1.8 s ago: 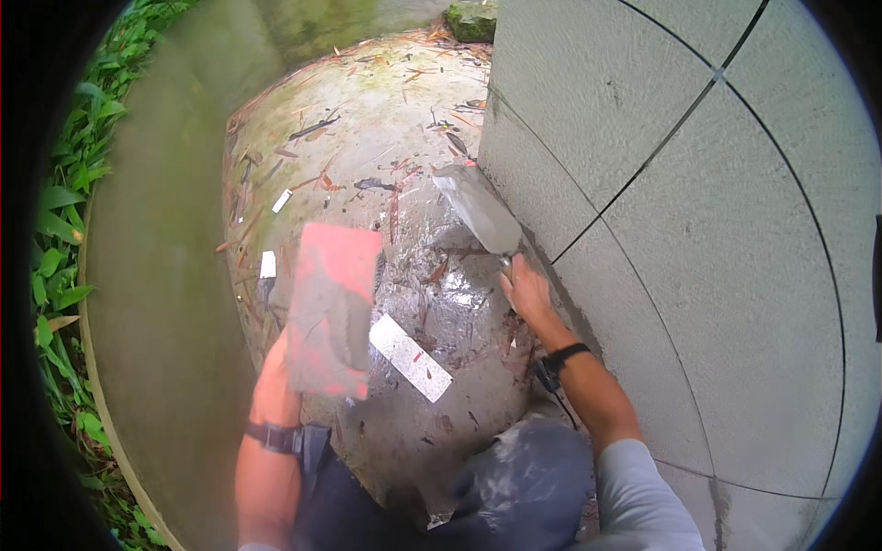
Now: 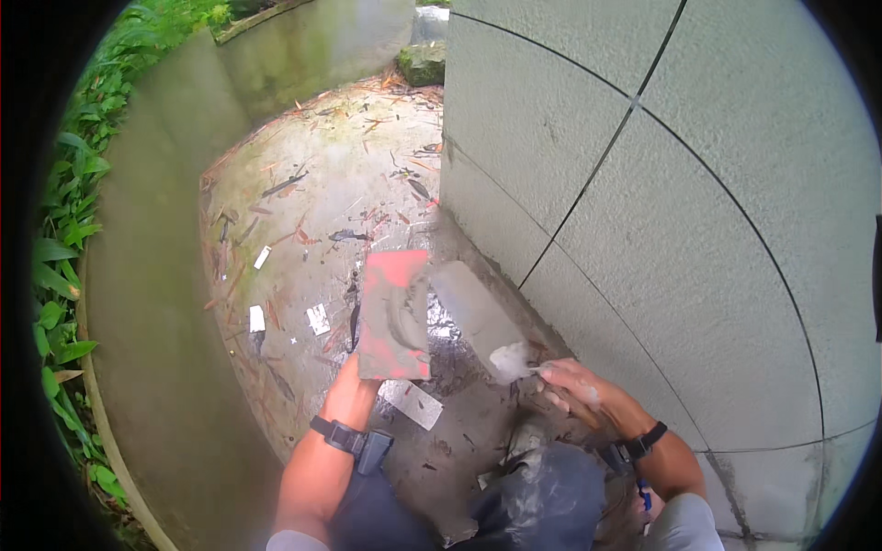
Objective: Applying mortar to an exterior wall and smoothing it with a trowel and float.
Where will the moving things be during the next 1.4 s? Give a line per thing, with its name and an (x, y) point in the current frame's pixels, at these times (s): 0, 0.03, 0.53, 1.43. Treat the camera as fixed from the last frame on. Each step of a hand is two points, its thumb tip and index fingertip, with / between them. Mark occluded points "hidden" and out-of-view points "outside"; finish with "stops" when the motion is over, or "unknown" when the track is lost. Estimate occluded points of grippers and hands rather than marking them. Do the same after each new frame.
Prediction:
red plastering float with mortar: (394, 314) (391, 314) (443, 338) (473, 312)
steel trowel with wooden handle: (493, 336) (499, 334) (460, 293) (414, 294)
left hand: (432, 305)/(422, 265) (437, 301)/(420, 259) (472, 338)/(485, 329) (446, 323)/(443, 318)
right hand: (534, 371)/(532, 388) (536, 371)/(535, 386) (481, 353)/(484, 331) (469, 329)/(455, 322)

